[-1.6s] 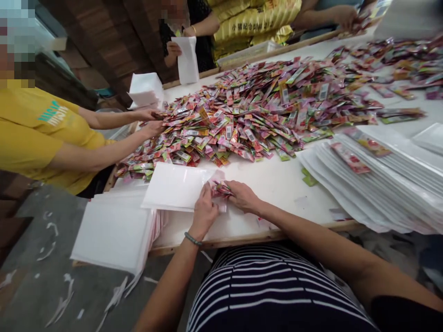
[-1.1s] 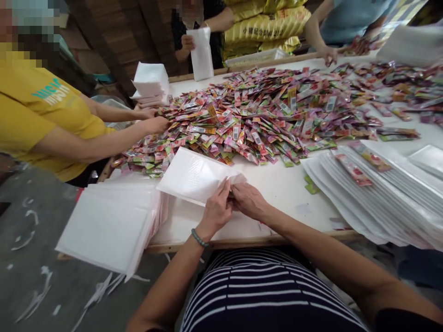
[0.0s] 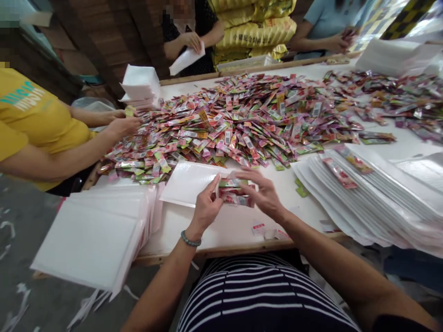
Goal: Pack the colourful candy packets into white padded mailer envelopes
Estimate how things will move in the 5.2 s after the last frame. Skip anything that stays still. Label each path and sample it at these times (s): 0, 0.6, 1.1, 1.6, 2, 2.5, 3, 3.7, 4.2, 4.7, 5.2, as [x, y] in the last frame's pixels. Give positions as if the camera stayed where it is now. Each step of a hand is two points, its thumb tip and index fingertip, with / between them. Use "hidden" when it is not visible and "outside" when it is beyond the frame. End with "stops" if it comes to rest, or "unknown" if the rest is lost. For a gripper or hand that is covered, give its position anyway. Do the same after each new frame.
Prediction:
white padded mailer envelope: [197, 184] [209, 154] [183, 166] [206, 223] stops
bunch of colourful candy packets: [234, 192] [208, 159] [189, 167] hidden hidden hidden hidden hidden hidden hidden hidden
bunch of colourful candy packets: hidden hidden hidden hidden [252, 189] [257, 187] [256, 191] [265, 200] stops
left hand: [220, 201]/[218, 174] [197, 177]/[199, 137] [169, 194]/[172, 153] [232, 235]/[238, 219] [231, 164]/[224, 168] [250, 187]/[245, 184] [245, 190]/[251, 187] [257, 205]/[261, 196] [255, 201]/[261, 196] [256, 204]/[262, 190] [256, 204]/[261, 187]
right hand: [241, 185]/[233, 180] [224, 170]/[223, 161] [241, 112]/[243, 121] [244, 180]/[239, 181] [257, 170]/[255, 169] [262, 171]/[259, 173] [257, 182]/[252, 183] [274, 173]/[268, 170] [265, 192]/[264, 196] [256, 158]/[253, 157] [268, 184]/[258, 182]

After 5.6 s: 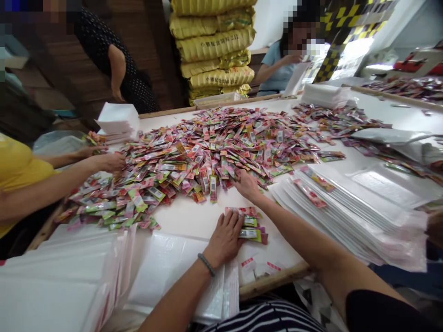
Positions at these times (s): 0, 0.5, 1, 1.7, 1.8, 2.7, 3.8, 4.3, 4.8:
white padded mailer envelope: [181, 277] [181, 277] [181, 277] [189, 275] [185, 272] hidden [217, 225] [217, 251] [228, 248]
bunch of colourful candy packets: [251, 226] [252, 226] [247, 232] [242, 219] [248, 231] [209, 238] [212, 226] [213, 239] hidden
left hand: [246, 238]/[244, 215] [246, 238]/[245, 216] [240, 229]/[241, 211] [205, 286]/[209, 278] [205, 287]/[208, 257] unknown
right hand: [238, 181]/[235, 174] [228, 194]/[225, 194] [245, 244]/[235, 210] [250, 228]/[241, 216] [250, 239]/[238, 227] [232, 252]/[208, 228] [229, 237]/[230, 231] [249, 248]/[249, 195] [209, 272]/[217, 253]

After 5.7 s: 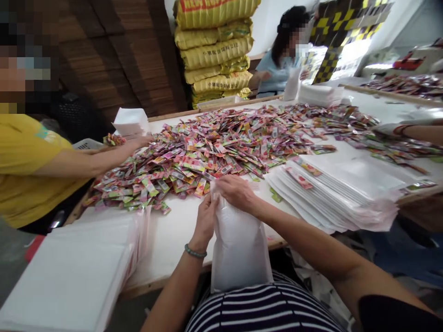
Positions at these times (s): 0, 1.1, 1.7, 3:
white padded mailer envelope: [239, 240] [237, 237] [238, 238] [232, 232]
left hand: [221, 196]/[223, 192] [219, 209]/[217, 205] [212, 216]/[223, 207] [215, 219]/[209, 232]
right hand: [218, 187]/[216, 189] [240, 205]/[242, 205] [261, 216]/[250, 215] [217, 227]/[208, 211]

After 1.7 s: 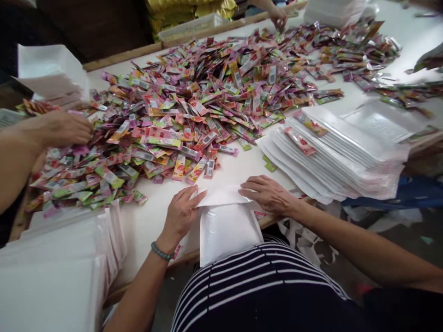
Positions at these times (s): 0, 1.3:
left hand: [195, 203]/[206, 192] [198, 208]/[194, 222]
right hand: [252, 196]/[239, 196] [202, 221]/[189, 201]

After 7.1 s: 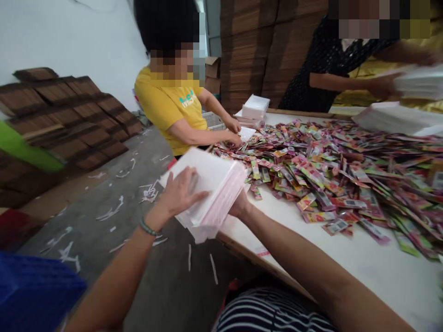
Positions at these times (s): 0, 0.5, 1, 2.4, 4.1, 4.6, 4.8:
stack of white padded mailers: [206, 184] [209, 173] [218, 163] [238, 171] stops
bunch of colourful candy packets: hidden hidden hidden [292, 231] [311, 259] stops
left hand: [209, 195]/[199, 173] [220, 185]/[215, 169] [255, 208]/[254, 179] [273, 217]/[279, 218] [308, 206]/[299, 201] [295, 198]/[288, 193] [317, 234]/[317, 234]

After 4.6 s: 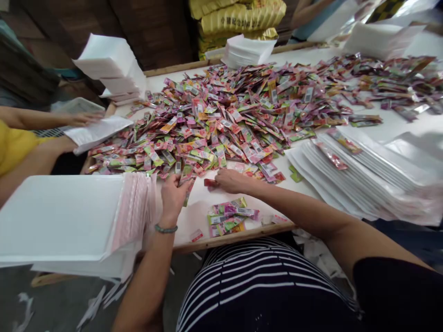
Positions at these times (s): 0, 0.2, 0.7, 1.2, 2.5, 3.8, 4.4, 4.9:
bunch of colourful candy packets: [230, 218] [230, 218] [222, 217] [220, 216] [247, 178] [246, 211] [241, 131] hidden
white padded mailer envelope: hidden hidden hidden hidden [188, 175] [193, 186] [225, 138] [211, 143]
left hand: [192, 181]/[187, 179] [219, 203]/[219, 202] [228, 228]/[214, 200] [214, 223]/[210, 211] [203, 204]/[204, 197] [231, 200]/[234, 197] [207, 136]/[206, 139] [191, 130]/[195, 137]
right hand: [219, 180]/[218, 182] [210, 177]/[210, 175] [223, 234]/[216, 208] [227, 235]/[216, 204] [246, 183]/[242, 178] [229, 193]/[236, 197] [200, 79]/[212, 130] [217, 147]/[214, 139]

